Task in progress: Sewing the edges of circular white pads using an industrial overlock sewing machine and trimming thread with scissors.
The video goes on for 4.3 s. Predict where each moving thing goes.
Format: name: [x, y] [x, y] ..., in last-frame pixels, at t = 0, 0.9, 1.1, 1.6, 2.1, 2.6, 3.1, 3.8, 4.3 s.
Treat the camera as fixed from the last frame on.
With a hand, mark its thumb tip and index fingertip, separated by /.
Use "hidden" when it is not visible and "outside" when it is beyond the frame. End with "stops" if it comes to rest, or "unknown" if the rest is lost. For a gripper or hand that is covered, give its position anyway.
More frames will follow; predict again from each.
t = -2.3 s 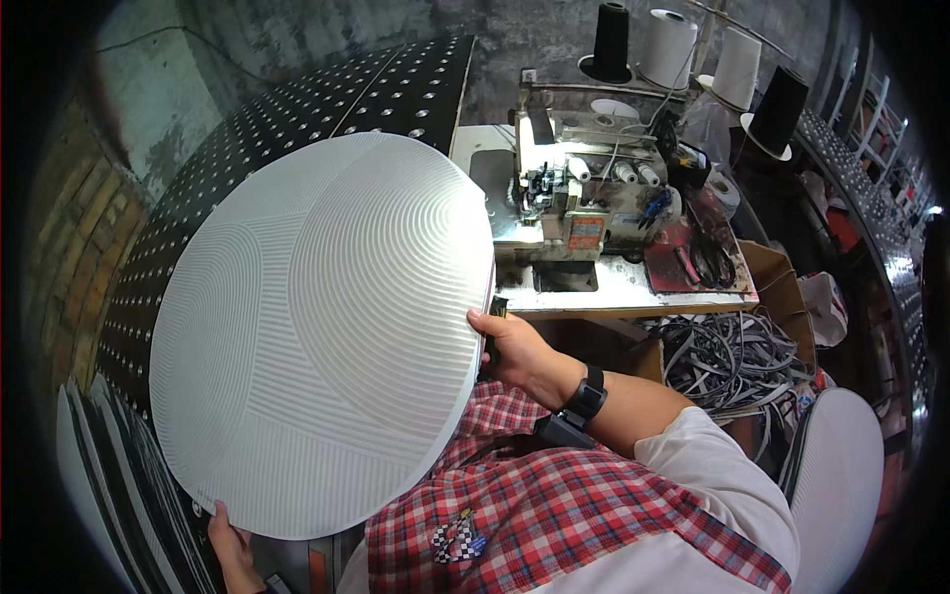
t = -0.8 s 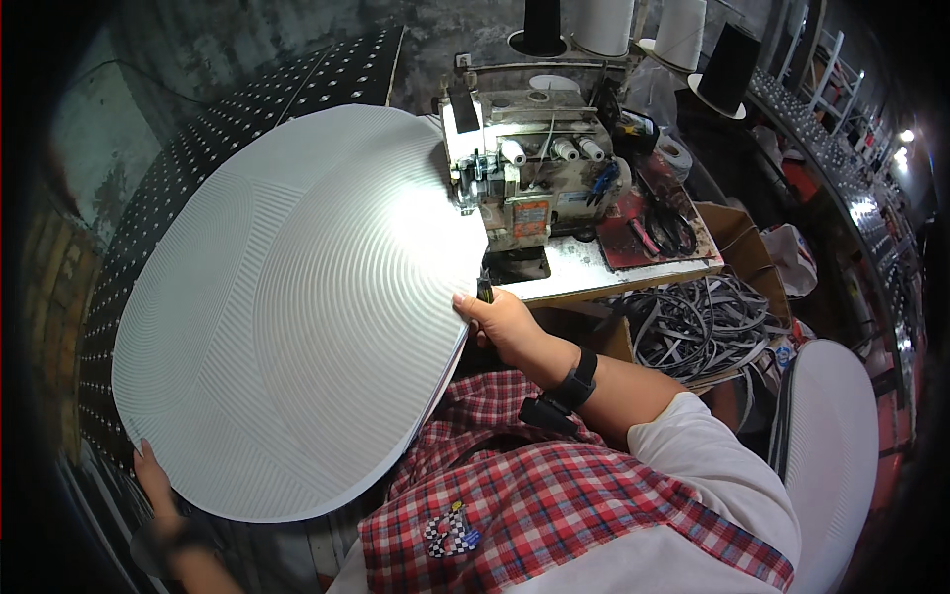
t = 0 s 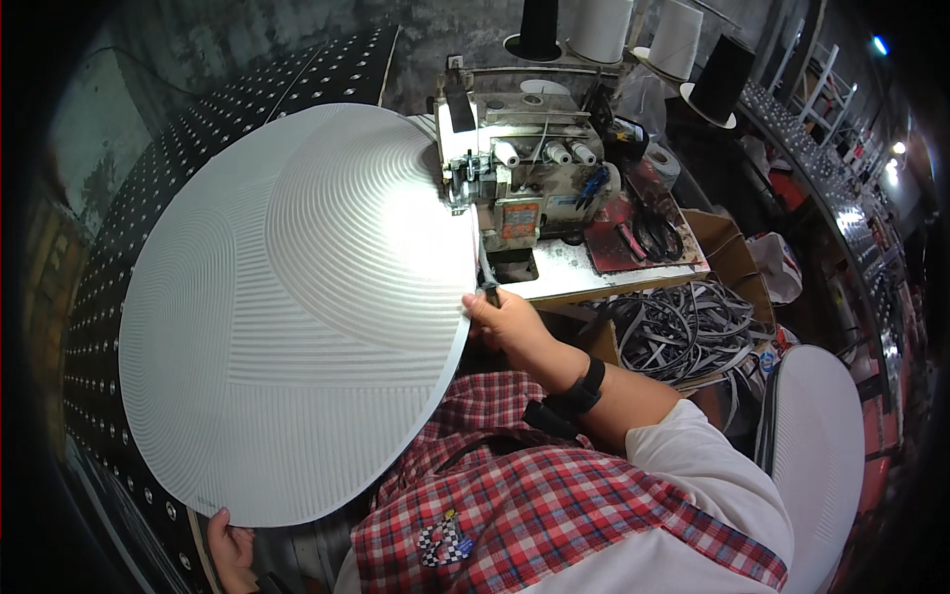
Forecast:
round white ribbed pad: [297, 309] [292, 281] [288, 296] [296, 299] [295, 301] [293, 300] [291, 298] [275, 319] [289, 309]
small black thread snips: [491, 297] [517, 303] [526, 336] [528, 386] [552, 382] hidden hidden [514, 406] [508, 400]
long grey fabric strip: [484, 267] [520, 343] [501, 298] [501, 362] [512, 385] [489, 347] [454, 374] [488, 426] [491, 415]
left hand: [220, 511]/[230, 496] [217, 485]/[227, 475] [201, 485]/[213, 473] [208, 493]/[213, 477] [215, 490]/[222, 470] [193, 475]/[201, 460] [199, 482]/[203, 467] [215, 475]/[216, 460] [215, 497]/[219, 477]
right hand: [468, 295]/[470, 313] [509, 317]/[501, 306] [525, 345]/[516, 338] [535, 398]/[523, 390] [561, 388]/[543, 369] [509, 321]/[502, 309] [478, 349]/[475, 344] [513, 409]/[510, 400] [510, 411]/[507, 396]

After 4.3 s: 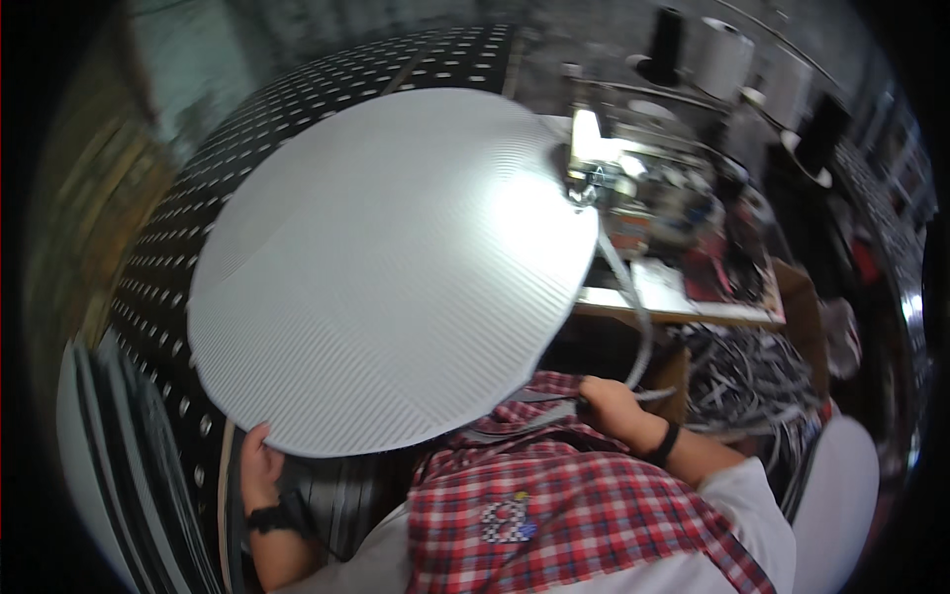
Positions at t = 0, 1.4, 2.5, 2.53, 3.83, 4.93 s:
round white ribbed pad: [393, 267] [404, 263] [408, 259] [407, 260] [409, 246] [424, 248]
small black thread snips: [582, 402] hidden hidden hidden hidden [574, 287]
long grey fabric strip: [564, 411] [621, 348] [672, 323] [669, 323] [582, 367] [567, 381]
left hand: [261, 423]/[271, 405] [260, 408]/[273, 395] [260, 419]/[271, 407] [266, 419]/[276, 407] [315, 415]/[322, 407] [408, 403]/[421, 405]
right hand: [580, 413]/[582, 398] [650, 340]/[652, 336] [712, 367]/[722, 362] [715, 368]/[723, 364] [765, 383]/[767, 377] [561, 281]/[551, 292]

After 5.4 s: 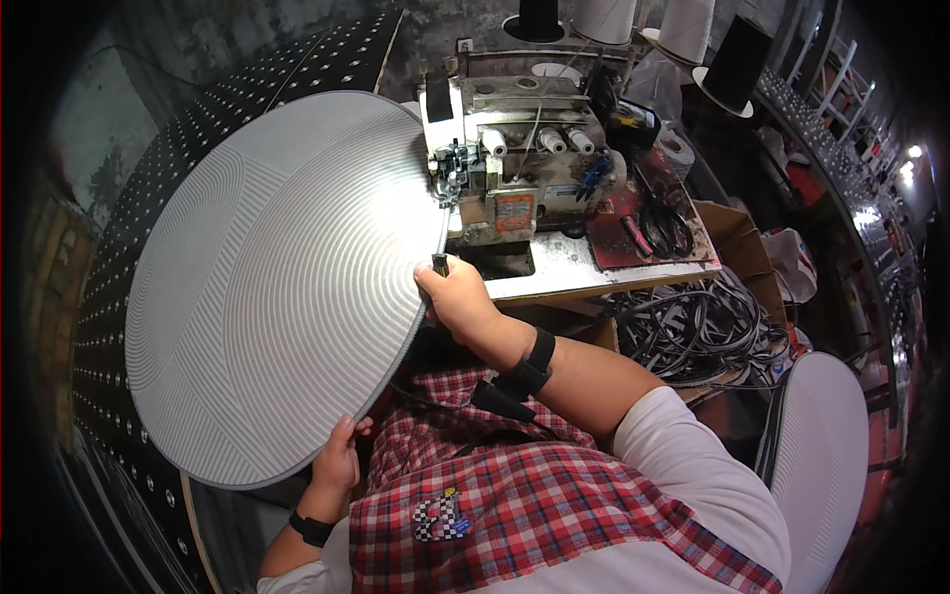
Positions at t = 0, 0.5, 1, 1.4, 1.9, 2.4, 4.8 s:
round white ribbed pad: [282, 285] [273, 234] [257, 211] [255, 196] [255, 198] [249, 198] [830, 494]
small black thread snips: [439, 266] [389, 241] [432, 220] [399, 184] [394, 182] [381, 178] [802, 588]
left hand: [341, 417]/[357, 420] [257, 361]/[267, 355] [381, 224]/[386, 209] [368, 172]/[373, 161] [368, 174]/[370, 161] [354, 176]/[358, 160] unknown
right hand: [417, 271]/[418, 277] [373, 245]/[382, 257] [417, 217]/[414, 213] [409, 160]/[388, 193] [405, 164]/[386, 184] [390, 165]/[375, 184] [794, 582]/[800, 582]

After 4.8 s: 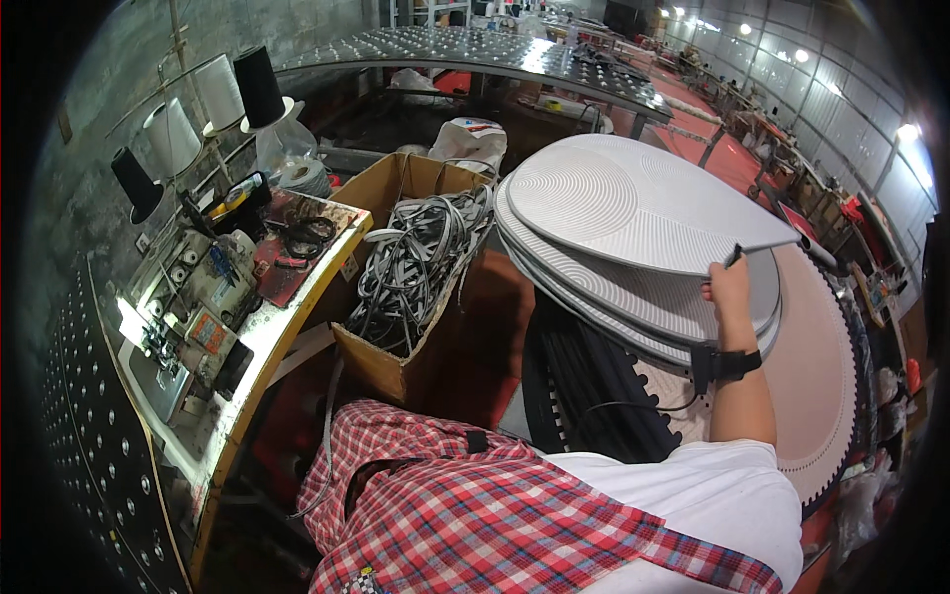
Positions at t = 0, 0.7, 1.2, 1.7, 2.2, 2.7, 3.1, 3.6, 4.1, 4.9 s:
round white ribbed pad: [638, 205] [528, 214] stops
round white ribbed pad: hidden hidden hidden [189, 562] [201, 570] [185, 542] [177, 527] [174, 521] [190, 528] [187, 523]
small black thread snips: [732, 258] [349, 407] [327, 389] [296, 363] [199, 408] [232, 420] [230, 415] [234, 428] [241, 365] [279, 380]
long grey fabric strip: [327, 438] [326, 454] [291, 365] hidden hidden hidden hidden hidden hidden hidden
long grey fabric strip: hidden hidden hidden hidden hidden hidden hidden [209, 387] [209, 368] [226, 379]
right hand: [715, 268]/[723, 260] [357, 398]/[345, 404] [348, 298]/[346, 299] [294, 373]/[302, 368] [190, 425]/[201, 428] [221, 434]/[224, 447] [218, 428]/[229, 437] [225, 446]/[238, 454] [228, 375]/[235, 372] [264, 391]/[270, 390]

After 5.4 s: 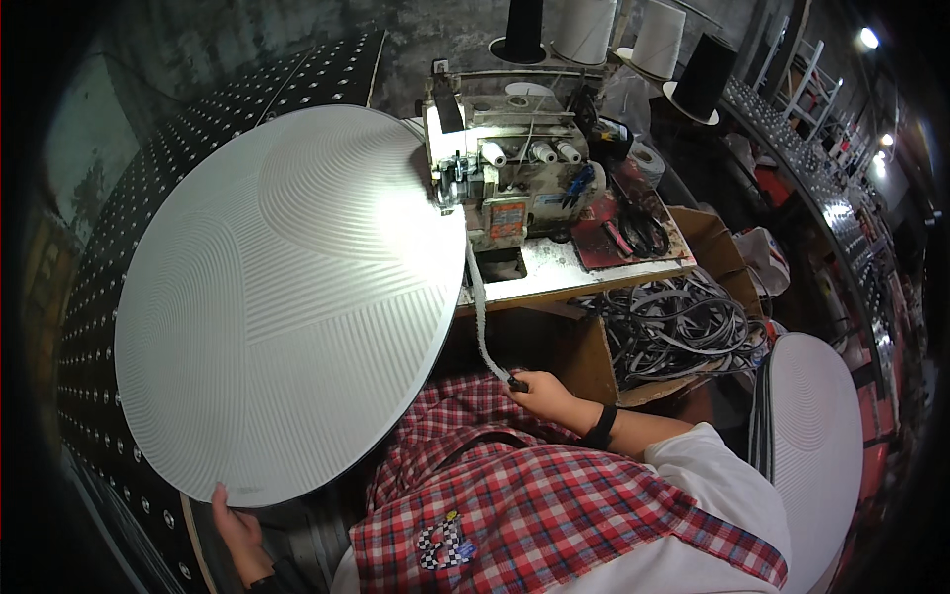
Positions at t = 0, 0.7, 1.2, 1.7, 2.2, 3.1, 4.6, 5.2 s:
small black thread snips: [518, 385] [516, 404] [502, 391] [483, 374] [498, 406] hidden [503, 399] [505, 370]
long grey fabric strip: [485, 349] [469, 379] [467, 370] [467, 389] [480, 417] [492, 358] [487, 401] [479, 373]
left hand: [215, 487]/[220, 469] [232, 500]/[230, 480] [235, 506]/[237, 484] [235, 499]/[239, 479] [226, 494]/[228, 476] [236, 499]/[241, 479] [237, 497]/[240, 477] [263, 497]/[267, 484]
right hand: [508, 393]/[515, 395] [521, 414]/[514, 400] [485, 326]/[481, 317] [486, 366]/[486, 361] [500, 411]/[501, 401] [476, 322]/[473, 313] [502, 409]/[499, 394] [513, 372]/[504, 362]

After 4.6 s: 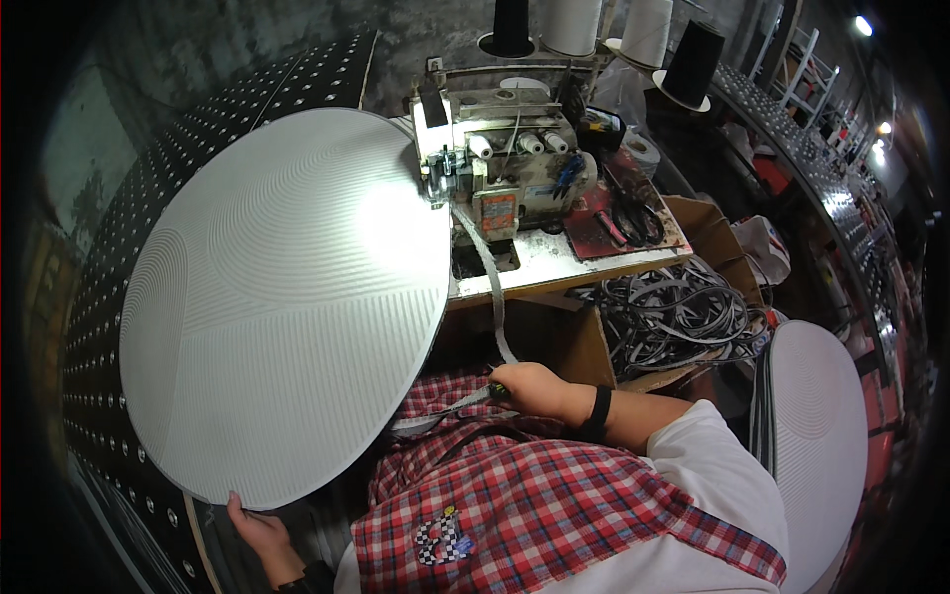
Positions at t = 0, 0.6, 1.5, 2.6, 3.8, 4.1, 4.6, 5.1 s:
round white ribbed pad: [285, 304] [286, 305] [286, 294] [290, 281] [267, 223] [259, 221] [255, 216] [258, 212]
small black thread snips: [499, 391] [500, 362] [461, 367] [439, 284] [731, 276] [648, 269] [380, 191] [384, 195]
long grey fabric strip: [482, 392] [473, 365] [444, 383] [441, 381] [694, 242] hidden hidden hidden
left hand: [239, 494]/[242, 474] [264, 494]/[268, 480] [265, 469]/[271, 452] [381, 352]/[394, 359] [358, 307]/[357, 307] [352, 207]/[357, 196] [355, 192]/[364, 181] [360, 191]/[364, 178]
right hand: [499, 401]/[495, 386] [508, 363]/[498, 354] [472, 369]/[460, 356] [417, 291]/[413, 292] [724, 261]/[731, 250] [636, 267]/[648, 260] [390, 167]/[371, 201] [396, 181]/[376, 201]

